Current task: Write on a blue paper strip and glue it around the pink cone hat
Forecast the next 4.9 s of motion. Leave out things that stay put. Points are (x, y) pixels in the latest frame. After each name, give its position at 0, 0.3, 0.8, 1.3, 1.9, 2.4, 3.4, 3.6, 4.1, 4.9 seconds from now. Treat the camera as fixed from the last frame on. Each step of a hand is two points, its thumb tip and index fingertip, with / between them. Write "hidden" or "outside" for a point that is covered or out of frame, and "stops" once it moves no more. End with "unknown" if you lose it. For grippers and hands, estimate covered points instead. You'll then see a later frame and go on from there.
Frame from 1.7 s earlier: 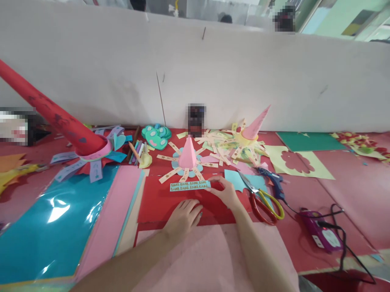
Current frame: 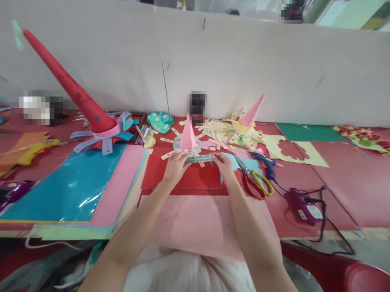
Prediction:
left hand: (190, 162)/(192, 155) (190, 164)/(193, 157) (189, 164)/(191, 157) (193, 166)/(195, 154) (194, 165)/(195, 153) (197, 167)/(197, 166) (197, 164)/(196, 163) (195, 163)/(194, 158) stops
right hand: (212, 155)/(210, 155) (212, 155)/(210, 155) (204, 161)/(204, 152) (199, 165)/(199, 161) (200, 164)/(198, 163) (215, 156)/(213, 152) (208, 156)/(207, 150) (205, 157)/(202, 153) (200, 164)/(199, 156) (199, 162)/(199, 160)

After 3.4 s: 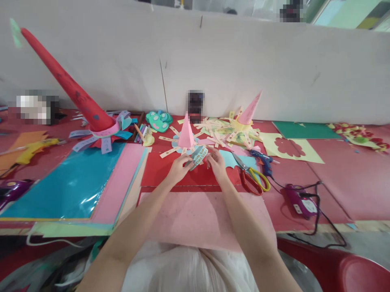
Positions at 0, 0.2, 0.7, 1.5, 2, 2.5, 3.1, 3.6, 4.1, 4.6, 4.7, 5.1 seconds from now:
right hand: (206, 153)/(205, 148) (203, 155)/(201, 151) (198, 161)/(197, 153) (197, 159)/(197, 157) (197, 158)/(198, 161) (197, 159)/(200, 162) (197, 159)/(200, 162) (201, 156)/(203, 161) (203, 155)/(203, 161) (207, 152)/(207, 155) (209, 151)/(209, 155) (211, 150)/(211, 154)

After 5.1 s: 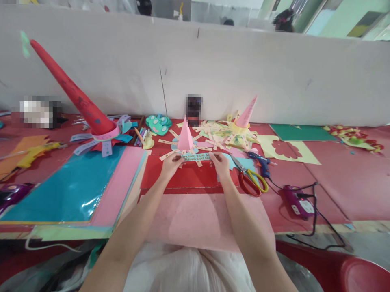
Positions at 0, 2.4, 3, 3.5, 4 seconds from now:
light blue paper strip with writing: (196, 157) (196, 166) (193, 162) stops
right hand: (210, 152)/(210, 156) (205, 156)/(204, 155) (206, 155)/(204, 155) (203, 157)/(201, 157) (203, 157)/(200, 157)

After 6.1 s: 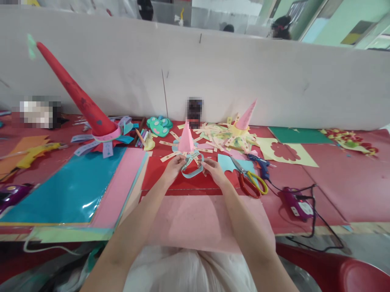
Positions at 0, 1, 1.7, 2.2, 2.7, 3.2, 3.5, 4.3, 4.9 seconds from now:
light blue paper strip with writing: (193, 166) (211, 144) stops
pink cone hat with blue brim and paper rays: (186, 140) (186, 140) (186, 140) (185, 141) (186, 136) (201, 134) (211, 143) (193, 161) (195, 161)
right hand: (202, 162)/(198, 162) (213, 146)/(214, 143) (192, 143)/(194, 137) (184, 144)/(189, 134) (187, 136)/(191, 132) (206, 133)/(206, 130) (209, 146)/(220, 138) (190, 164)/(201, 155) (196, 175)/(200, 158)

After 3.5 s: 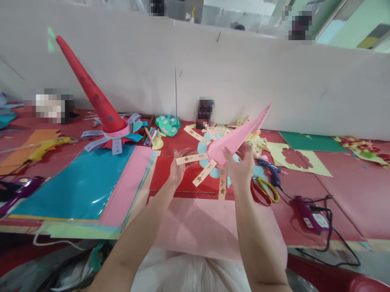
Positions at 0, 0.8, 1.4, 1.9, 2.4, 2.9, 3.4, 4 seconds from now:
pink cone hat with blue brim and paper rays: (227, 146) (204, 163) (205, 162) (206, 162) (204, 161) (203, 163) (205, 161) (208, 158)
gold marker pen: hidden hidden hidden hidden hidden hidden (244, 146) (254, 122)
left hand: (175, 148)/(191, 149) (186, 160)/(180, 148) (207, 173)/(202, 155) (207, 171)/(203, 155) (207, 173)/(199, 152) (207, 174)/(199, 153) unknown
right hand: (224, 149)/(235, 141) (200, 166)/(212, 157) (205, 177)/(209, 160) (225, 164)/(225, 157) (244, 164)/(241, 161) (241, 153)/(238, 152) (243, 148)/(242, 147) (243, 121)/(249, 122)

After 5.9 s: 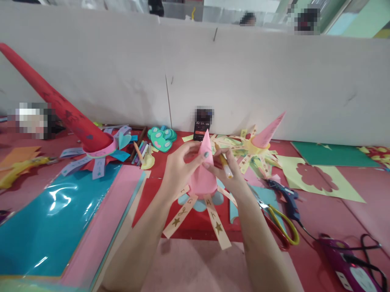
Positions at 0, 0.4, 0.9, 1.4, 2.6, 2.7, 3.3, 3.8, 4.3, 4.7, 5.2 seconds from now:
pink cone hat with blue brim and paper rays: (203, 172) (204, 168) (206, 149) (217, 150) (200, 183) (200, 179) (198, 168) (196, 166) (201, 176) (205, 185) (206, 187)
gold marker pen: (225, 164) (223, 160) (247, 156) (260, 158) (221, 181) (221, 177) (215, 161) (236, 163) (237, 162) (233, 165) (229, 163)
left hand: (207, 154)/(203, 145) (207, 157)/(207, 147) (223, 177)/(237, 178) (233, 187)/(245, 186) (205, 168)/(211, 154) (206, 161)/(208, 149) (204, 157)/(199, 147) (199, 151)/(198, 144) (208, 157)/(211, 150) (214, 162)/(218, 158) (216, 167)/(217, 165)
right hand: (208, 163)/(218, 159) (205, 168)/(216, 156) (237, 146)/(236, 149) (249, 146)/(248, 147) (204, 188)/(199, 170) (203, 182)/(202, 168) (201, 171)/(202, 158) (220, 161)/(221, 153) (222, 156)/(219, 152) (219, 158)/(216, 154) (217, 157)/(214, 156)

